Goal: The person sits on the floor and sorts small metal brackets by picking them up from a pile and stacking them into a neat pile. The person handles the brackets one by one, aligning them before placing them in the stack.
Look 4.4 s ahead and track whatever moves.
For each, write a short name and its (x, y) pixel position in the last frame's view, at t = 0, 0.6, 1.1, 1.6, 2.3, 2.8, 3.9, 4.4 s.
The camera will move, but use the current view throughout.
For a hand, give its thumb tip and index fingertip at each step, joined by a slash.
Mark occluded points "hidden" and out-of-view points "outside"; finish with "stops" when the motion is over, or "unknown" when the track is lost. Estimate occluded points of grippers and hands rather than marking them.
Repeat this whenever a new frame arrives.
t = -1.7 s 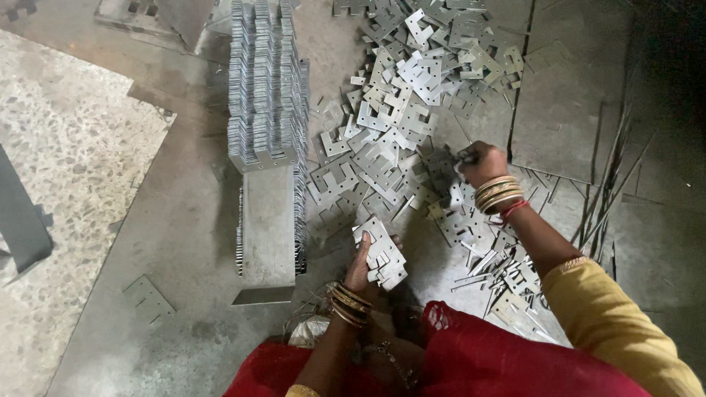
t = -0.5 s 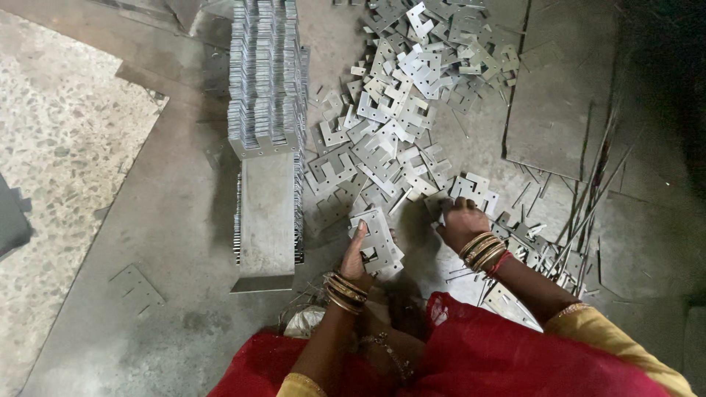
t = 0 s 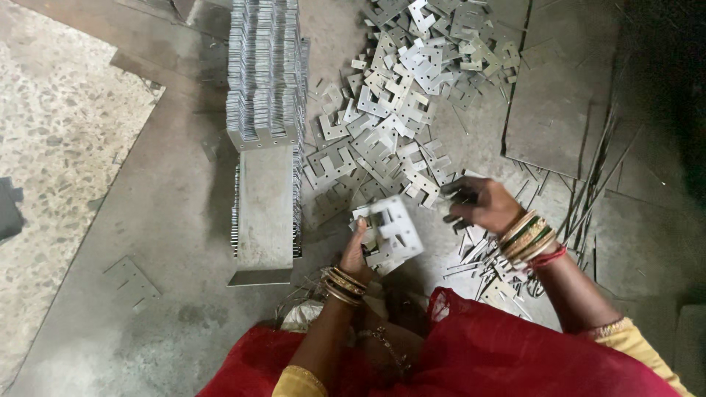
stack of E-shaped metal brackets: (386, 237) (374, 237) (381, 240) (375, 242) (376, 239) (376, 239) (367, 247) (365, 250)
left hand: (358, 222)/(377, 212) (339, 219)/(382, 216) (372, 225)/(389, 227) (349, 219)/(382, 219) (355, 220)/(383, 225) (360, 218)/(383, 224) (346, 223)/(373, 226) (354, 230)/(371, 226)
right hand: (456, 208)/(450, 194) (469, 189)/(494, 173) (473, 187)/(478, 168) (477, 197)/(481, 174) (443, 214)/(443, 198) (461, 212)/(473, 193) (424, 213)/(414, 191) (429, 204)/(427, 185)

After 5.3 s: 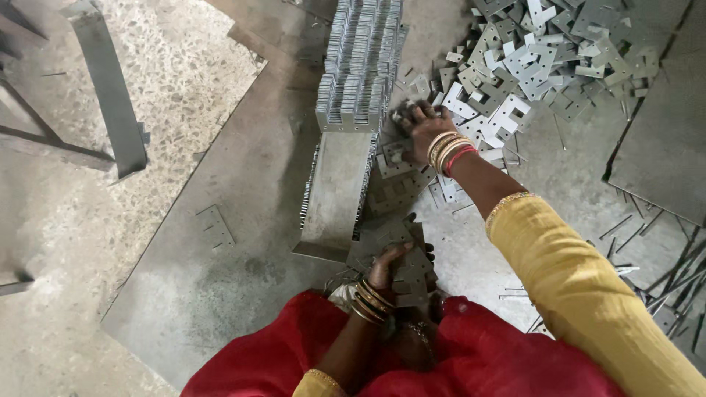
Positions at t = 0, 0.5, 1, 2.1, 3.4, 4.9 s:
stack of E-shaped metal brackets: (404, 262) (400, 266) (399, 271) (432, 241) (426, 244) (415, 245)
left hand: (402, 246)/(419, 245) (397, 247)/(416, 251) (392, 253)/(404, 249) (417, 213)/(446, 221) (413, 223)/(438, 229) (414, 233)/(430, 231)
right hand: (401, 158)/(397, 116) (452, 200)/(444, 164) (412, 216)/(400, 201) (495, 188)/(517, 169) (477, 219)/(478, 195) (473, 196)/(481, 188)

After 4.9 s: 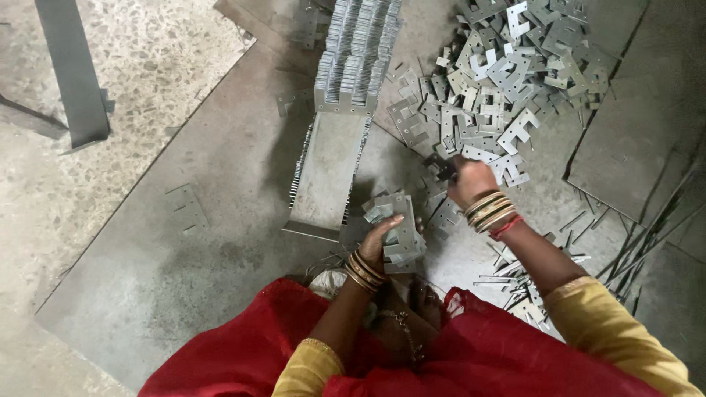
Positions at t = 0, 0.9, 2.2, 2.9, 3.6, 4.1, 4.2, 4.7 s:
stack of E-shaped metal brackets: (398, 230) (401, 226) (400, 224) (399, 227) (402, 214) (363, 167) (355, 162) (332, 184)
left hand: (398, 218)/(412, 217) (388, 208)/(410, 211) (392, 212)/(406, 212) (390, 214)/(407, 216) (400, 211)/(410, 202) (370, 188)/(365, 159) (351, 189)/(340, 150) (336, 173)/(316, 167)
right hand: (452, 184)/(460, 176) (465, 220)/(462, 198) (462, 210)/(461, 184) (464, 225)/(474, 216) (475, 214)/(467, 201) (400, 190)/(420, 143) (365, 194)/(396, 141) (350, 207)/(358, 147)

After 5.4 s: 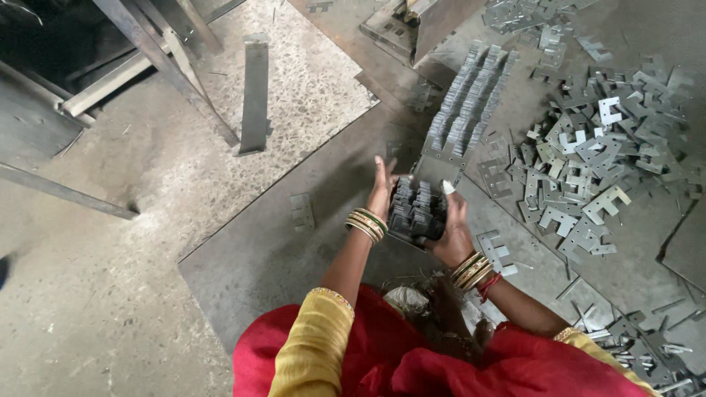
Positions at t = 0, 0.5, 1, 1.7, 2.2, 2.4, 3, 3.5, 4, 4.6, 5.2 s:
stack of E-shaped metal brackets: (418, 211) (417, 207) (441, 157) (449, 163) stops
stack of E-shaped metal brackets: hidden hidden hidden hidden hidden (460, 244) (494, 254) (491, 273) (469, 286) (478, 283) (496, 278)
left hand: (376, 159)/(395, 161) (382, 165)/(402, 162) (427, 187)/(400, 161) (503, 255)/(499, 235) (490, 267)/(484, 261) (479, 249)/(485, 255) (475, 230)/(514, 255) (464, 235)/(498, 259) (461, 260)/(467, 284) (480, 257)/(476, 279) (495, 253)/(497, 267)
right hand: (421, 239)/(452, 181) (419, 236)/(448, 184) (440, 180)/(449, 133) (504, 276)/(507, 266) (509, 275)/(509, 272) (520, 263)/(524, 256) (566, 185)/(612, 174) (571, 226)/(590, 221) (510, 162)/(517, 135) (519, 160)/(505, 144) (489, 160)/(502, 135)

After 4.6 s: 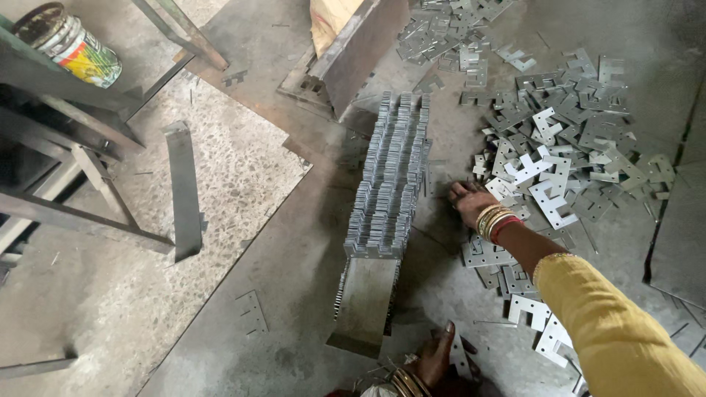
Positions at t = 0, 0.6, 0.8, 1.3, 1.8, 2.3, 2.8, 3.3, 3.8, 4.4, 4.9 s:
stack of E-shaped metal brackets: (458, 353) (470, 356) (467, 357) (458, 351) (468, 356) (481, 343) (468, 332) (474, 340) (468, 340) stops
left hand: (452, 324)/(457, 346) (462, 327)/(470, 338) (466, 326)/(481, 352) (462, 331)/(473, 351) (467, 323)/(480, 339) (470, 317)/(477, 317) (450, 310)/(472, 312) (456, 312)/(485, 318) (449, 309)/(479, 320) (453, 319)/(468, 327) (436, 309)/(478, 322)
right hand: (466, 206)/(450, 191) (437, 213)/(443, 183) (448, 251)/(448, 220) (559, 293)/(552, 261) (572, 305)/(583, 294) (568, 307)/(581, 301) (593, 366)/(560, 341) (546, 351)/(551, 327) (543, 342)/(532, 323) (570, 303)/(549, 265) (546, 301)/(531, 268)

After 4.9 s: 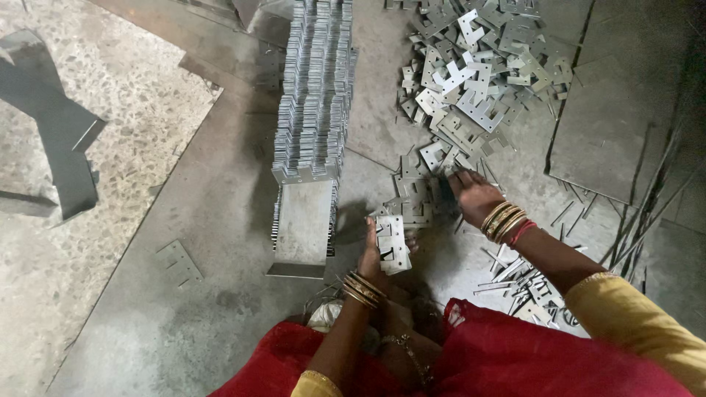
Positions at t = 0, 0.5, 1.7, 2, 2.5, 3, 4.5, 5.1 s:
left hand: (364, 218)/(404, 223) (374, 219)/(407, 228) (376, 223)/(401, 228) (378, 224)/(399, 228) (387, 227)/(404, 232) (372, 222)/(407, 234) (372, 230)/(397, 227) (364, 219)/(396, 222)
right hand: (460, 192)/(447, 165) (465, 207)/(433, 180) (464, 142)/(466, 125) (474, 178)/(476, 171) (463, 180)/(464, 156) (447, 227)/(426, 208) (461, 211)/(452, 189) (461, 221)/(458, 212)

